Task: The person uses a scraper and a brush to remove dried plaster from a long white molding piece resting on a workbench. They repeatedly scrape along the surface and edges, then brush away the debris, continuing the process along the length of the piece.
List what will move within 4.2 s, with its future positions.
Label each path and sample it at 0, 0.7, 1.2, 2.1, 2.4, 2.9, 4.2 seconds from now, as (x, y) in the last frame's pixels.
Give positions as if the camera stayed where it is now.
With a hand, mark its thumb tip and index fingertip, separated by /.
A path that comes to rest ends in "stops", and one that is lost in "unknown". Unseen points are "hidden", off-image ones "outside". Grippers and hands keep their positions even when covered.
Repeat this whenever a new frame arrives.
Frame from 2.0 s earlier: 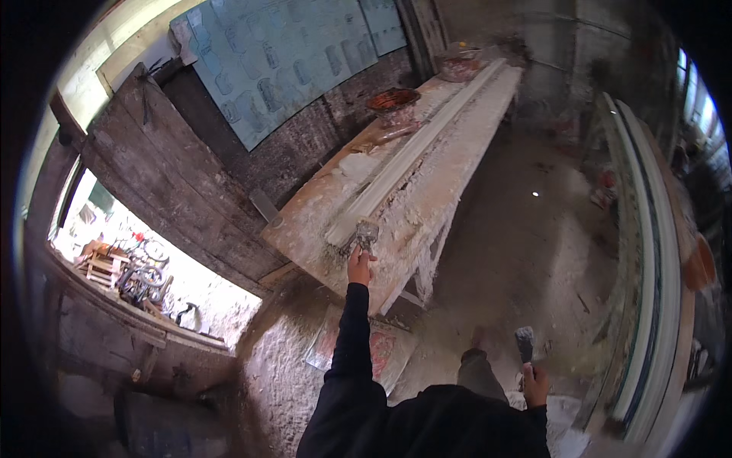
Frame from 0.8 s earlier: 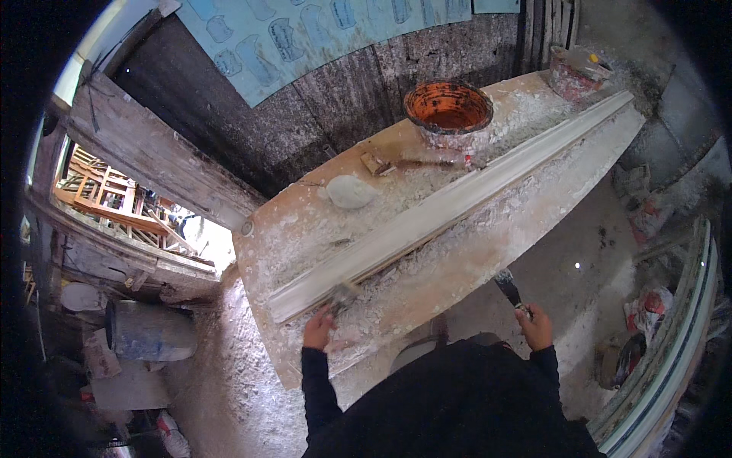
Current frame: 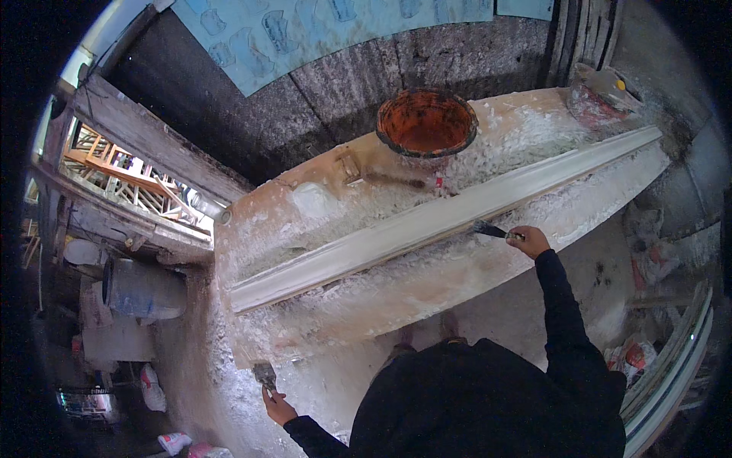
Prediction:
paintbrush with pale bristles: (267, 378) (278, 386) (287, 379) (374, 303) (483, 229) (262, 330) (282, 299)
dark metal scraper: (495, 231) (476, 227) (466, 238) (471, 227) (529, 229) (508, 247) (426, 256)
left hand: (272, 391)/(262, 385) (286, 402)/(274, 395) (292, 397)/(281, 389) (373, 328)/(364, 313) (476, 247)/(472, 233) (280, 340)/(270, 339) (271, 321)/(268, 310)
right hand: (508, 242)/(512, 237) (495, 230)/(496, 224) (484, 241)/(486, 230) (486, 243)/(485, 236) (535, 247)/(533, 247) (519, 264)/(519, 263) (439, 278)/(445, 269)

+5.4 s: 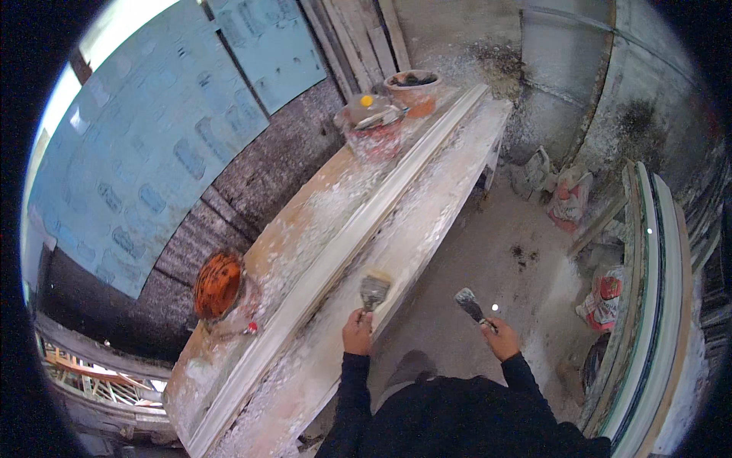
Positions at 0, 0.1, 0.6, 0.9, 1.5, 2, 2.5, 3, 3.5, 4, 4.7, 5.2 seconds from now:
paintbrush with pale bristles: (373, 293) (364, 257) (379, 172) (387, 170) (388, 179) (401, 180) (416, 179) (421, 173) (406, 187) (404, 199) (431, 169) (439, 161)
dark metal scraper: (472, 309) (501, 285) (549, 216) (535, 175) (489, 110) (490, 109) (496, 119) (489, 103) (461, 108) (474, 112) (495, 94) (502, 84)
long white plaster molding: (337, 254) (337, 254) (337, 254) (398, 179) (424, 154) (420, 160) (411, 180) (404, 208) (429, 162) (419, 230) (433, 210) (440, 201)
left hand: (370, 312)/(365, 312) (370, 276)/(364, 281) (391, 190)/(372, 184) (402, 180)/(380, 180) (401, 183)/(388, 189) (414, 182)/(403, 184) (425, 186)/(415, 181) (427, 183)/(417, 176) (416, 189)/(402, 188) (410, 194)/(399, 198) (435, 162)/(427, 174) (445, 162)/(438, 160)
right hand: (481, 328)/(485, 322) (508, 303)/(510, 300) (554, 229)/(554, 231) (541, 183)/(543, 185) (486, 112)/(485, 117) (483, 116)/(484, 118) (491, 127)/(490, 131) (487, 113)/(490, 109) (474, 109)/(463, 102) (485, 109)/(475, 106) (501, 91)/(496, 91) (507, 81)/(509, 79)

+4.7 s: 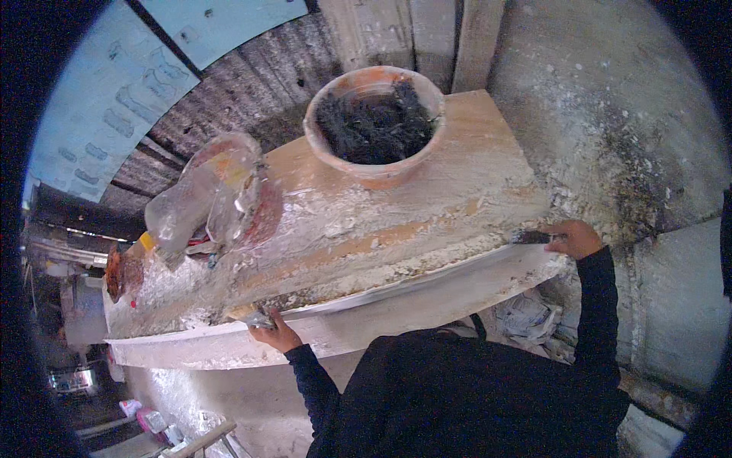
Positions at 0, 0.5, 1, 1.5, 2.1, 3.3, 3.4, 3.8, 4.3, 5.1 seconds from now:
paintbrush with pale bristles: (254, 317) (279, 308) (277, 304) (286, 289) (337, 285) (362, 292) (359, 300) (350, 292) (368, 280) (379, 282)
dark metal scraper: (535, 238) (581, 219) (544, 218) (529, 221) (547, 225) (506, 242) (536, 230) (526, 232) (506, 247) (521, 241)
long white plaster molding: (280, 317) (304, 312) (309, 307) (296, 306) (308, 315) (309, 316) (305, 318) (311, 313) (322, 312) (311, 319)
left hand: (270, 307)/(253, 314) (296, 307)/(279, 305) (298, 302)/(279, 304) (303, 293)/(288, 293) (355, 289)/(334, 287) (382, 292)/(351, 295) (381, 301)/(351, 305) (372, 289)/(340, 290) (386, 289)/(364, 285) (394, 292)/(368, 283)
right hand: (548, 249)/(548, 232) (592, 227)/(601, 220) (557, 222)/(567, 212) (544, 227)/(554, 215) (559, 234)/(560, 217) (523, 242)/(508, 230) (553, 232)/(538, 217) (542, 237)/(531, 220) (526, 252)/(515, 234) (537, 246)/(525, 229)

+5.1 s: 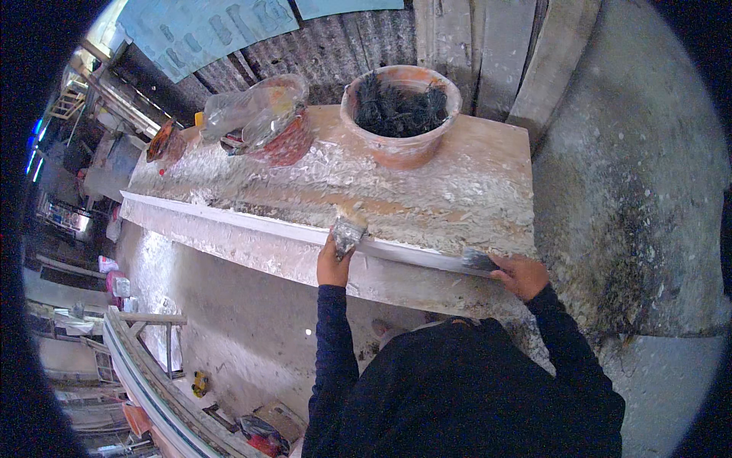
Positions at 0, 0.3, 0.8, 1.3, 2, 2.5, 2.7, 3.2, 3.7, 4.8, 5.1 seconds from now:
paintbrush with pale bristles: (347, 235) (350, 232) (350, 234) (348, 234) (348, 234) (349, 233) (347, 235) (357, 232) (499, 280) (414, 256) (421, 250)
dark metal scraper: (482, 262) (427, 251) (545, 270) (520, 274) (501, 261) (483, 262) (492, 269) (479, 238) (561, 273) (519, 276) (523, 276)
left hand: (354, 250)/(338, 231) (355, 248)/(341, 231) (354, 249)/(343, 238) (349, 251)/(338, 235) (351, 251)/(341, 242) (349, 251)/(340, 245) (350, 254)/(339, 247) (359, 250)/(347, 246) (477, 289)/(493, 268) (403, 272)/(395, 259) (409, 269)/(402, 252)
right hand: (494, 275)/(492, 255) (445, 264)/(443, 246) (555, 286)/(555, 264) (531, 288)/(531, 267) (513, 276)/(510, 253) (496, 278)/(494, 255) (505, 285)/(504, 264) (489, 256)/(491, 238) (557, 290)/(572, 274) (529, 292)/(529, 272) (531, 294)/(534, 273)

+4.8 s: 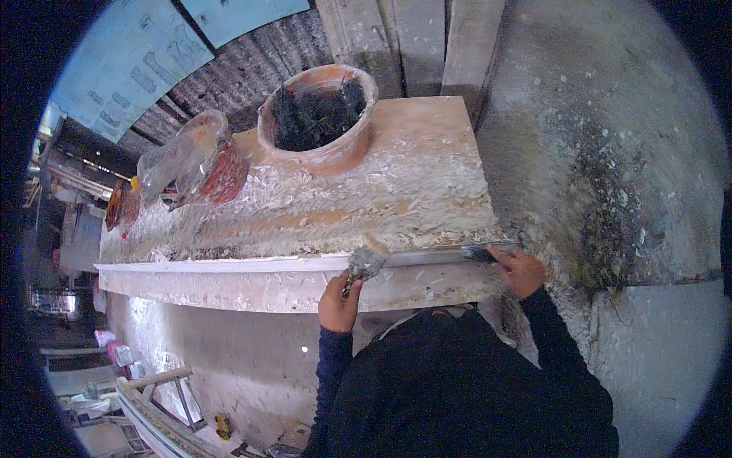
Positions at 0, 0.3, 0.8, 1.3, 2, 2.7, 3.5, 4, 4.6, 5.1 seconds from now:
paintbrush with pale bristles: (365, 262) (372, 254) (477, 248) (280, 276) (285, 304) (285, 291) (290, 302) (290, 299) (286, 292) (295, 266)
dark metal scraper: (482, 253) (485, 252) (530, 243) (465, 255) (380, 253) (409, 258) (326, 258) (433, 243) (406, 242) (474, 218)
left hand: (358, 282)/(348, 270) (364, 276)/(354, 261) (457, 268)/(466, 242) (279, 296)/(272, 279) (292, 323)/(286, 323) (288, 311)/(282, 303) (291, 325)/(285, 314) (287, 324)/(285, 312) (291, 313)/(288, 305) (298, 285)/(295, 276)
right hand: (497, 267)/(491, 246) (498, 269)/(496, 247) (534, 263)/(543, 243) (479, 269)/(477, 247) (399, 265)/(391, 244) (424, 271)/(419, 249) (339, 270)/(337, 248) (448, 252)/(443, 236) (415, 246)/(411, 238) (490, 231)/(477, 208)

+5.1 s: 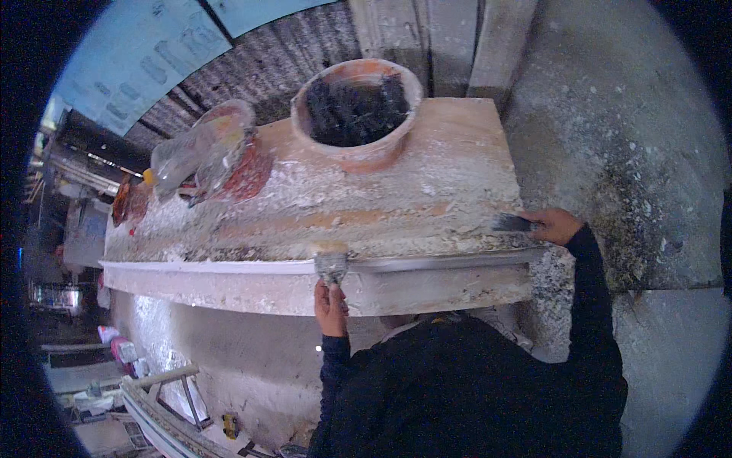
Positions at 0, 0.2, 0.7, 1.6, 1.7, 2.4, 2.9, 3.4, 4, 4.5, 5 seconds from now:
paintbrush with pale bristles: (331, 266) (332, 251) (334, 254) (272, 310) (272, 311) (281, 295) (281, 268) (288, 242) stops
dark metal scraper: (515, 223) (547, 240) (519, 232) (451, 239) (451, 240) (400, 235) (351, 240) (349, 246) (346, 246) (337, 231) (364, 237)
left hand: (334, 285)/(330, 276) (339, 270)/(331, 261) (345, 267)/(331, 261) (280, 321)/(287, 320) (282, 323)/(289, 322) (289, 307)/(298, 310) (286, 284)/(295, 284) (293, 256)/(287, 260) (296, 253)/(289, 260) (298, 255)/(291, 261) (297, 254)/(287, 256)
right hand: (529, 236)/(517, 214) (564, 251)/(553, 230) (534, 240)/(521, 227) (481, 239)/(460, 227) (479, 240)/(460, 230) (424, 241)/(413, 233) (373, 244)/(369, 237) (370, 248)/(367, 242) (367, 245)/(365, 239) (355, 241)/(351, 233) (387, 247)/(381, 233)

